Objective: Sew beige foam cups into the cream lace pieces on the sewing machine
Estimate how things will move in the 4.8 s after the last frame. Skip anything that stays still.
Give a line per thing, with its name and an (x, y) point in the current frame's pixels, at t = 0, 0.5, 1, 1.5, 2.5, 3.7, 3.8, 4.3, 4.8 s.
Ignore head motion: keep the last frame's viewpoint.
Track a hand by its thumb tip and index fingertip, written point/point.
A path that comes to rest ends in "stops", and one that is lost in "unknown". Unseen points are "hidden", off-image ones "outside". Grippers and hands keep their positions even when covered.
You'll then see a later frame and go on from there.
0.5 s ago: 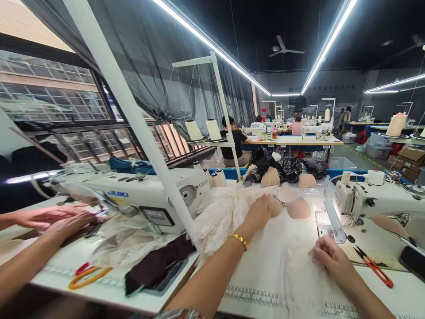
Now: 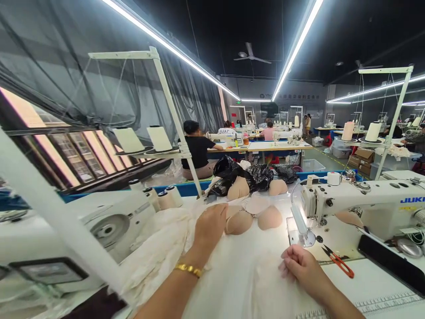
cream lace piece: (274, 285) (276, 296) (271, 294) (279, 267) (300, 260) (302, 258) (302, 258) (303, 256) (306, 248)
beige foam cup: (229, 214) (264, 268) (275, 268) (278, 245) (299, 254) (306, 252) (306, 252) (306, 252) (304, 243)
left hand: (227, 208)/(231, 211) (258, 252)/(256, 260) (278, 295)/(286, 259) (270, 257)/(267, 261) (296, 272)/(289, 267) (300, 260)/(302, 263) (300, 261)/(303, 264) (301, 253)/(302, 257) (302, 242)/(302, 247)
right hand: (281, 260)/(283, 260) (287, 249)/(286, 261) (278, 274)/(281, 278) (296, 252)/(283, 252) (314, 255)/(302, 257) (320, 262)/(308, 268) (319, 262)/(308, 267) (316, 254)/(308, 257) (317, 248)/(308, 248)

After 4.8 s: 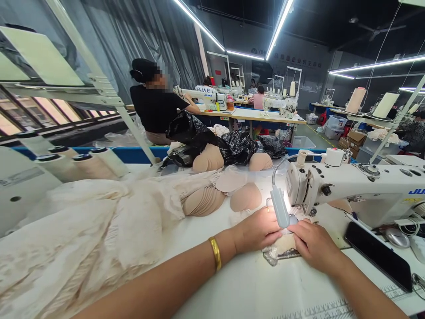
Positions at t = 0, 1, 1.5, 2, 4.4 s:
cream lace piece: (286, 237) (272, 221) (271, 253) (268, 312) (285, 270)
beige foam cup: (284, 231) (270, 217) (269, 250) (266, 312) (284, 246)
left hand: (283, 231)/(282, 237) (258, 230)/(267, 227) unknown
right hand: (299, 236)/(288, 236) (294, 248)/(286, 240) unknown

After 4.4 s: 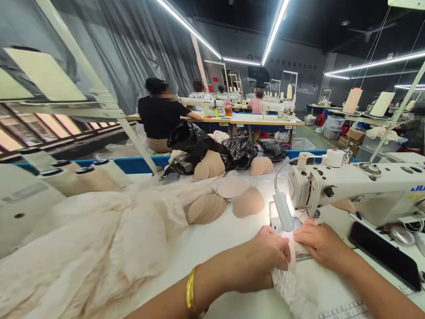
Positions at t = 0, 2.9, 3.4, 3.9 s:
cream lace piece: (292, 275) (300, 241) (298, 240) (290, 249)
beige foam cup: (290, 250) (297, 237) (295, 236) (290, 245)
right hand: (301, 237)/(297, 249) (311, 230)/(303, 232) (311, 230)/(303, 232) (305, 250)/(294, 252)

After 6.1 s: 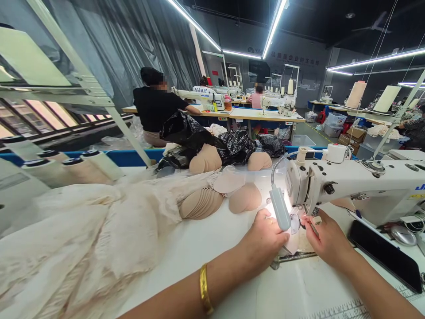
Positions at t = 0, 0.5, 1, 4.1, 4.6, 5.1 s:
cream lace piece: hidden hidden hidden hidden (159, 214) (92, 166)
right hand: (311, 224)/(301, 222) (307, 241)/(304, 252) (304, 236)/(292, 237) unknown

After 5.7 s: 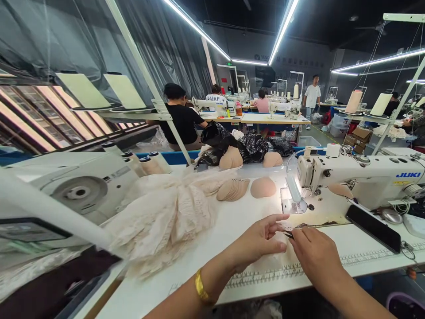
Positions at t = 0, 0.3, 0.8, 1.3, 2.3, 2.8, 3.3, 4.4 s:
orange thread snips: (291, 234) (328, 226) (349, 229) stops
cream lace piece: (274, 251) (279, 222) (283, 243) (277, 263) (278, 245) (286, 255) (289, 257) (292, 223)
cream lace piece: (210, 192) (213, 198) (218, 209) stops
beige foam cup: hidden hidden hidden hidden hidden (279, 243) (289, 243) (293, 217)
right hand: (296, 236)/(294, 244) (325, 228)/(323, 227) (291, 230)/(291, 237) (291, 231)/(287, 235) (290, 216)/(293, 223) (293, 216)/(293, 225) (297, 224)/(299, 229) (310, 223)/(298, 225)

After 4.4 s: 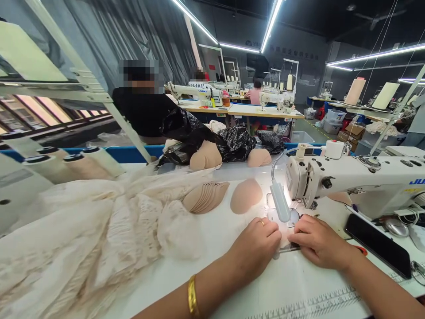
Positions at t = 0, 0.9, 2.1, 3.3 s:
cream lace piece: (282, 241) (282, 238) (268, 218) (265, 287)
beige foam cup: (284, 233) (284, 230) (280, 220) (273, 288)
left hand: (273, 238)/(271, 249) (282, 233)/(279, 238) (286, 213)/(281, 222) (259, 291)/(273, 258)
right hand: (305, 241)/(289, 245) (304, 239)/(290, 242) (303, 230)/(290, 231) (286, 302)/(295, 242)

